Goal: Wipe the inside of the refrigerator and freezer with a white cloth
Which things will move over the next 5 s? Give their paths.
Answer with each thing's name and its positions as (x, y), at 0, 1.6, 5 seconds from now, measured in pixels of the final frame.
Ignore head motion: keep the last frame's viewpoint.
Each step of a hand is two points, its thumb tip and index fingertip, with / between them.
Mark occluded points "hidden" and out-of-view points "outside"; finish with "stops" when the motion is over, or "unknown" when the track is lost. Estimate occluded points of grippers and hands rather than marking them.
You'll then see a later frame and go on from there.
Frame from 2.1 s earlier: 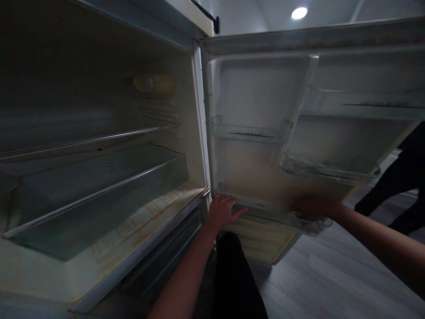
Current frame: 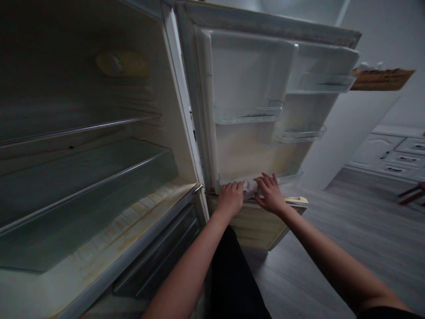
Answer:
white refrigerator door with clear shelves: (264, 113) (269, 111) (269, 168)
left hand: (243, 193)/(243, 188) (248, 198)/(244, 187) outside/(232, 299)
right hand: (255, 193)/(253, 181) (249, 192)/(237, 189) unknown

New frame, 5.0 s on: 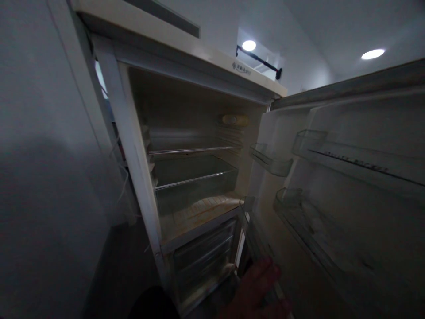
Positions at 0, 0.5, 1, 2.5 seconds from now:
white cloth: hidden hidden (189, 286) (220, 263)
white refrigerator door with clear shelves: (332, 195) (249, 164) (201, 146) (215, 192)

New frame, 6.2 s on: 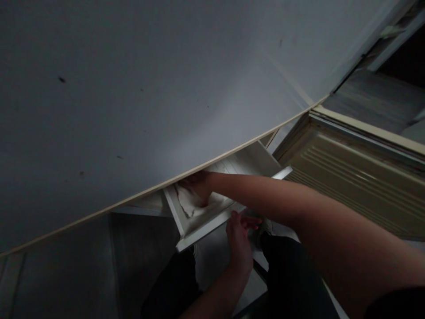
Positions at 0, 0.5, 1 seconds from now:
white cloth: hidden (223, 182) (196, 209)

